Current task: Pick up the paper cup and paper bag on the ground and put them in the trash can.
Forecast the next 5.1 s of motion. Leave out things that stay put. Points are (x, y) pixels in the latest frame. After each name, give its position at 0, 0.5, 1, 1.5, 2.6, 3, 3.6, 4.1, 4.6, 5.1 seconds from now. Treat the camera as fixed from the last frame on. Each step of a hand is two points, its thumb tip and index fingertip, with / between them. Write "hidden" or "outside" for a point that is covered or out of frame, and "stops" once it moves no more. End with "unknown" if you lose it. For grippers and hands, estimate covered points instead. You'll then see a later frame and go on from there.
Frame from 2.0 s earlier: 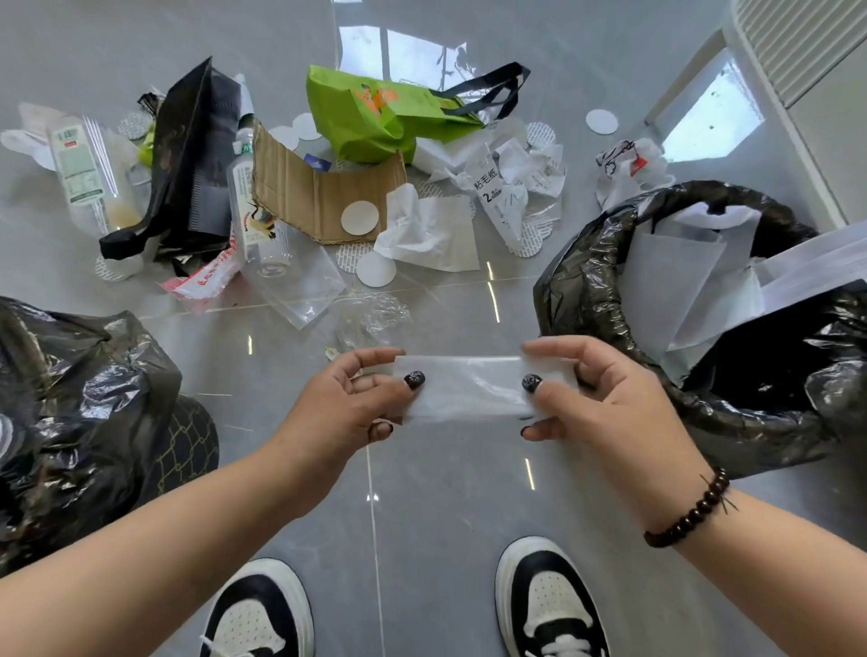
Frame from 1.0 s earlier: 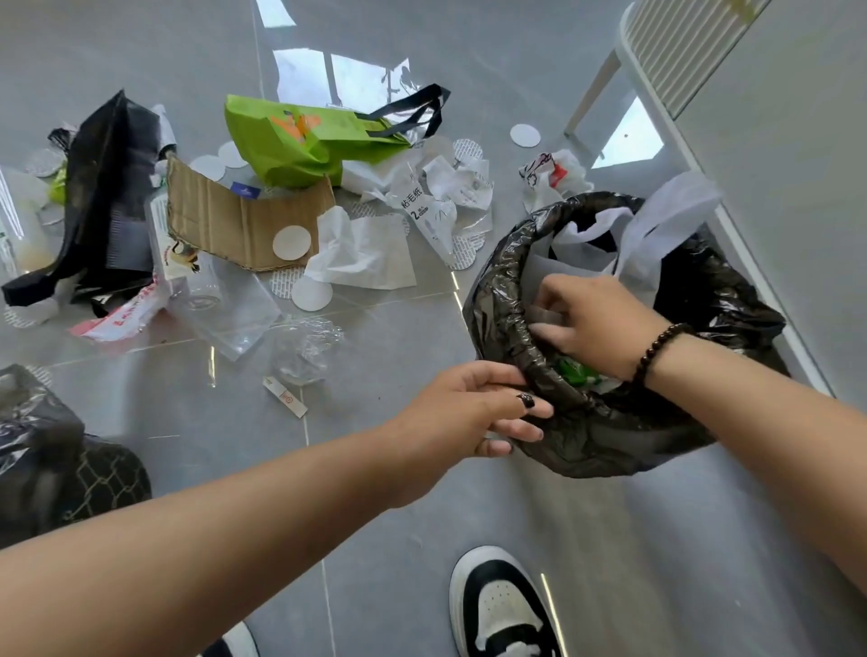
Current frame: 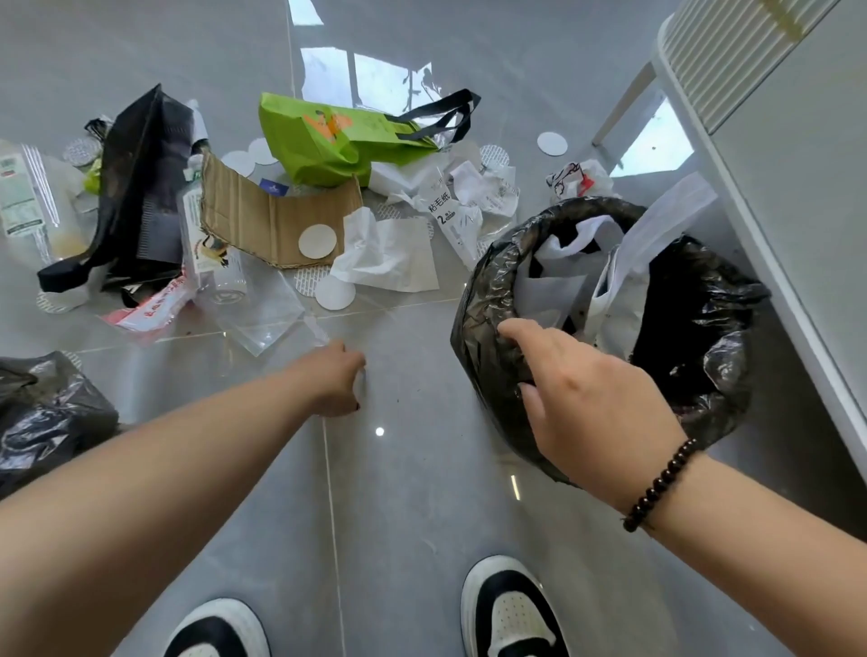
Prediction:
crumpled clear plastic wrap: (345, 366) (458, 379) (475, 408) (531, 375) (665, 555) hidden hidden hidden hidden (713, 417)
small white sachet: (299, 390) (299, 390) (299, 390) (299, 390) (465, 465) (659, 540) hidden hidden hidden hidden
white round seal with printed back: hidden hidden hidden (627, 523) (627, 523) (597, 548) (588, 564) (567, 578) (567, 587) (697, 315)
left hand: (352, 399)/(363, 355) (421, 402)/(453, 339) (418, 394)/(418, 365) (450, 430)/(454, 378) (438, 469)/(427, 474) (537, 488)/(529, 500) (609, 333)/(615, 323) (463, 389)/(492, 375) (434, 454)/(474, 442) (502, 339)/(500, 360)
right hand: (534, 398)/(514, 341) (476, 425)/(497, 290) (491, 433)/(490, 359) (557, 397)/(544, 341) (632, 544)/(667, 506) (620, 557)/(602, 545) (600, 554)/(590, 515) (580, 577)/(563, 525) (583, 572)/(578, 565) (685, 339)/(710, 333)

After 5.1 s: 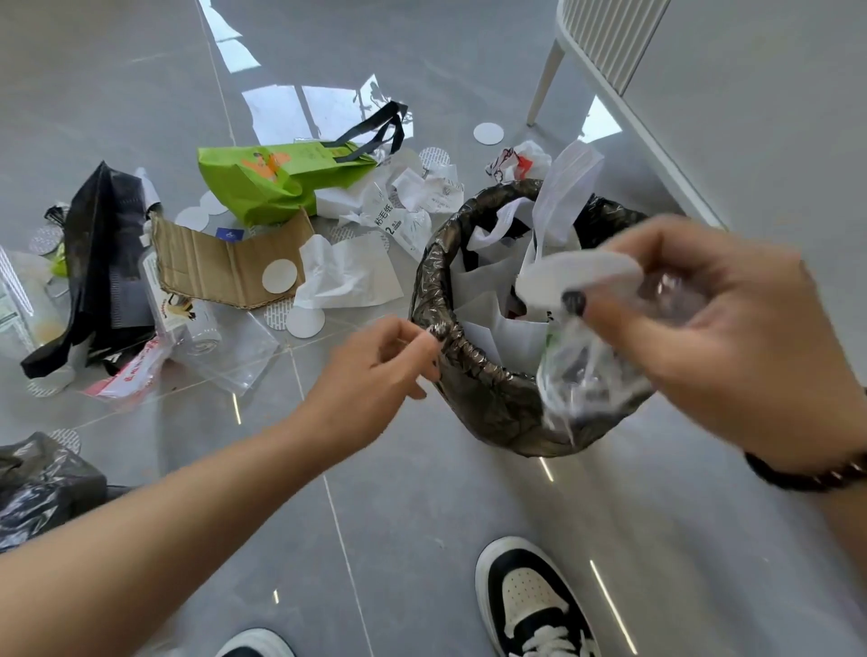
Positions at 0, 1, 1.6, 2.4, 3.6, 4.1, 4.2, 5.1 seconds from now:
crumpled clear plastic wrap: (596, 368) (569, 301) stops
white round seal with printed back: (578, 278) (496, 320) stops
white round seal: (305, 320) (305, 320) (305, 320) (305, 320) (323, 325) (319, 341) (317, 342) (299, 273)
round seal with grey print: (278, 314) (278, 314) (278, 314) (278, 314) (301, 303) (302, 306) (305, 313) (270, 370)
white paper tissue: (347, 272) (347, 272) (347, 272) (341, 268) (389, 309) (397, 307) (391, 312) (385, 312)
left hand: (436, 335)/(440, 354) (374, 402)/(389, 410) (273, 407)/(265, 407) (270, 386)/(262, 389) (329, 329)/(313, 309) (328, 331)/(304, 312) (328, 331)/(302, 313) (295, 248)/(268, 237)
right hand: (563, 303)/(581, 293) (485, 299)/(475, 292) (358, 394)/(352, 400) (326, 339)/(308, 305) (365, 368)/(372, 349) (373, 362)/(377, 346) (374, 373)/(377, 355) (371, 377)/(363, 362)

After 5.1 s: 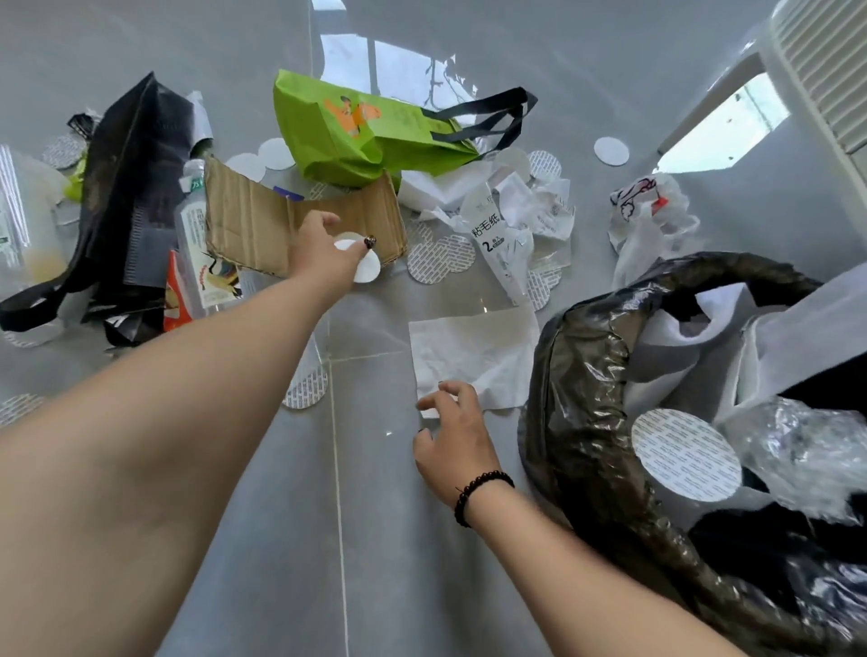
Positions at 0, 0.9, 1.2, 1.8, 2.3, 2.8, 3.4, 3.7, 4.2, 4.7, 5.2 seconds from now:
white round seal: (363, 268) (324, 296) (314, 293) (405, 148) outside (808, 442) (808, 442) hidden hidden hidden hidden
white round seal: (351, 249) (332, 275) (325, 266) (421, 116) (824, 189) (803, 345) (741, 418) hidden hidden hidden hidden
round seal with grey print: (306, 387) (288, 384) (284, 382) (453, 80) outside outside hidden hidden hidden hidden hidden
brown cardboard piece: (298, 225) (298, 225) (298, 225) (298, 225) (298, 225) (298, 225) (298, 225) (298, 225) (307, 229) (339, 207) (418, 292)
trash can with black liner: (711, 454) (711, 454) (711, 454) (711, 454) (711, 454) (827, 516) outside outside stops
left hand: (368, 238)/(336, 216) (323, 277)/(302, 277) (319, 259)/(300, 278) (386, 117)/(411, 156) (682, 293)/(624, 298) (606, 381)/(598, 374) (768, 629)/(687, 415) (490, 365)/(479, 331) (238, 243)/(215, 242) (250, 198)/(245, 177) (219, 117)/(214, 77)
right hand: (427, 425)/(419, 402) (280, 398)/(322, 361) (307, 383)/(318, 365) (490, 83)/(483, 53) outside outside (808, 417)/(787, 414) (789, 433)/(758, 453) (663, 415)/(648, 364) (623, 395)/(684, 236) (599, 403)/(580, 281)

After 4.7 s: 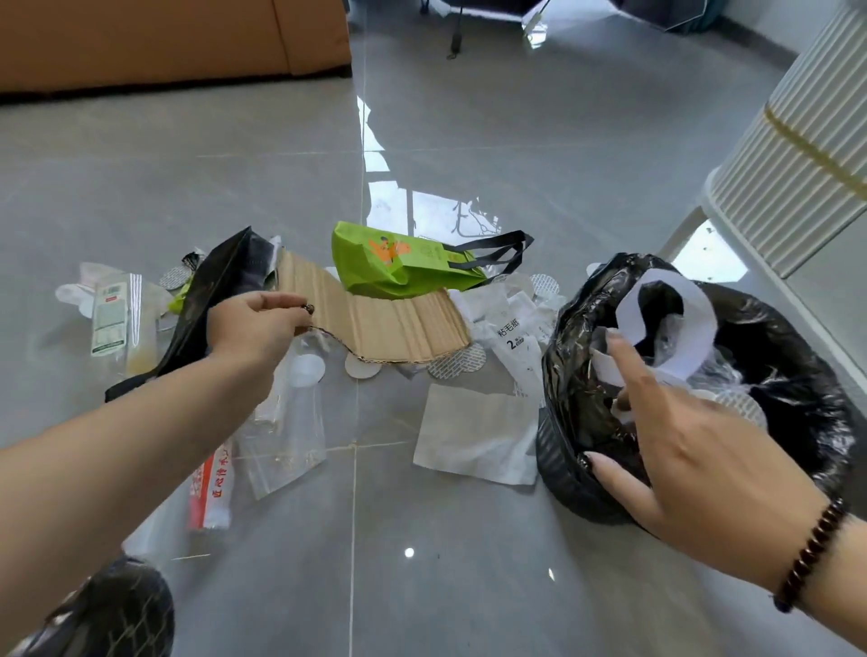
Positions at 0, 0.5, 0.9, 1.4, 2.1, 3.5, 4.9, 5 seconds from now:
brown cardboard piece: (373, 320) (426, 384) (498, 375) (533, 373) (556, 347) (463, 369) (476, 507) (478, 503)
left hand: (309, 314)/(308, 301) (306, 273)/(309, 256) (407, 362)/(421, 333) (464, 439)/(469, 390) (447, 387)/(441, 333) (414, 350)/(422, 246) (468, 424)/(473, 384) (482, 407)/(487, 401)
right hand: (589, 470)/(619, 344) (553, 465)/(529, 373) (569, 385)/(579, 351) (607, 346)/(626, 272) (607, 400)/(641, 284) (542, 378)/(531, 319) (541, 414)/(534, 372) (554, 410)/(547, 374)

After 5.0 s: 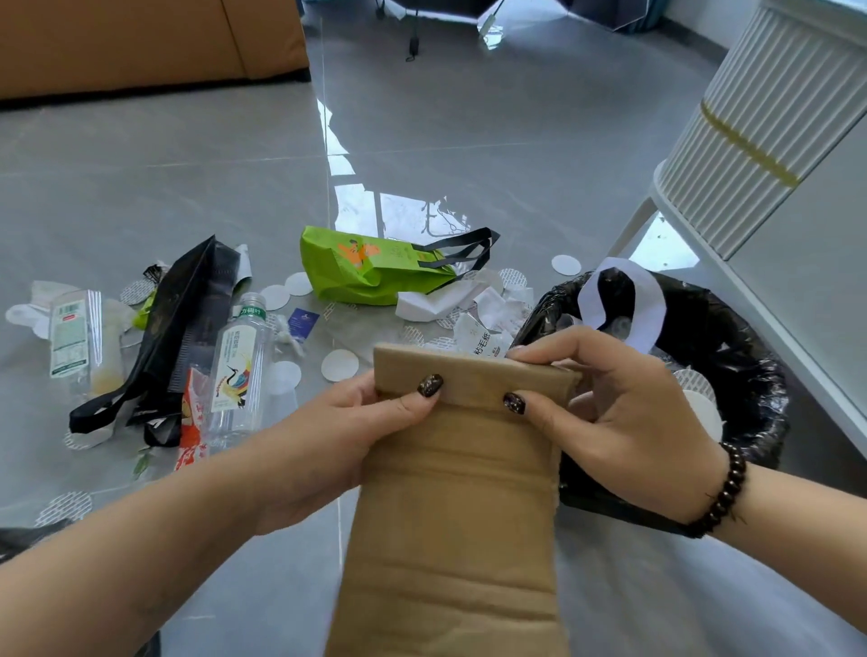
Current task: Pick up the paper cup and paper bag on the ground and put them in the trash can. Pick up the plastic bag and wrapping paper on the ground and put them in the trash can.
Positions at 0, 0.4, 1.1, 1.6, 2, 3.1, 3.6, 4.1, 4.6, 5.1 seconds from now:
white paper tissue: (483, 445) (483, 445) (483, 445) (483, 445) (483, 445) (483, 445) (483, 445) (483, 445) (483, 445) (465, 426)
brown cardboard piece: (458, 488) (464, 503) (464, 443) (467, 423) (477, 427) (721, 340) (672, 411) (702, 407) (772, 413) (772, 413)
trash can with black liner: (654, 397) (654, 397) (654, 397) (654, 397) (654, 397) (608, 398) (622, 435) (651, 417) stops
left hand: (455, 395)/(461, 390) (425, 400)/(436, 377) (405, 359)/(446, 380) (427, 414)/(411, 334) (439, 399)/(468, 403) (657, 538)/(727, 469) (613, 497)/(669, 485) (639, 464)/(652, 431) (561, 438)/(594, 414) (436, 438)/(403, 402)
right hand: (521, 393)/(513, 359) (511, 403)/(496, 374) (514, 410)/(519, 350) (545, 403)/(527, 327) (525, 435)/(508, 381) (751, 367)/(743, 336) (679, 410)/(675, 416) (708, 404)/(690, 371) (640, 467)/(627, 455) (560, 545)/(538, 534)

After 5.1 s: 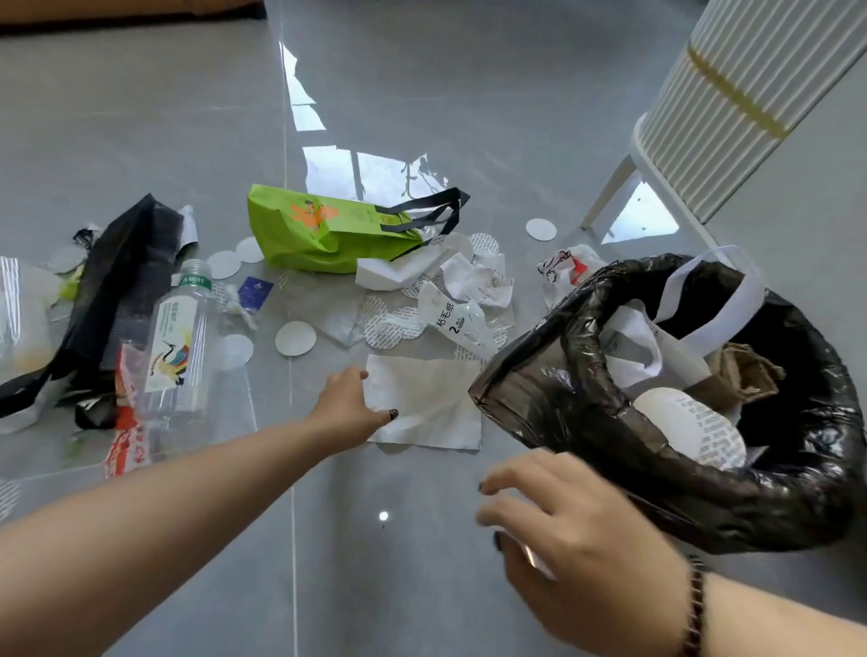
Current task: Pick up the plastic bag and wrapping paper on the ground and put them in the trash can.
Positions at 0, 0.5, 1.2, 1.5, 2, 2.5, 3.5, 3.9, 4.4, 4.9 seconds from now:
white paper tissue: (424, 402) (402, 424) (306, 470) (309, 503) (333, 506) (755, 380) hidden hidden hidden hidden
clear plastic bottle with green neck band: (180, 345) (180, 345) (172, 340) (177, 331) (219, 348) (437, 343) (53, 344) outside hidden outside
left hand: (395, 415)/(363, 377) (392, 483)/(391, 482) (203, 426)/(190, 429) (218, 372)/(142, 345) (240, 377)/(157, 378) (427, 445)/(391, 375) (9, 541)/(41, 438) unknown
right hand: (507, 534)/(484, 523) (418, 434)/(443, 395) (374, 469)/(361, 467) (390, 477)/(377, 477) (407, 459)/(390, 462) (777, 299)/(745, 311) outside/(73, 267) unknown

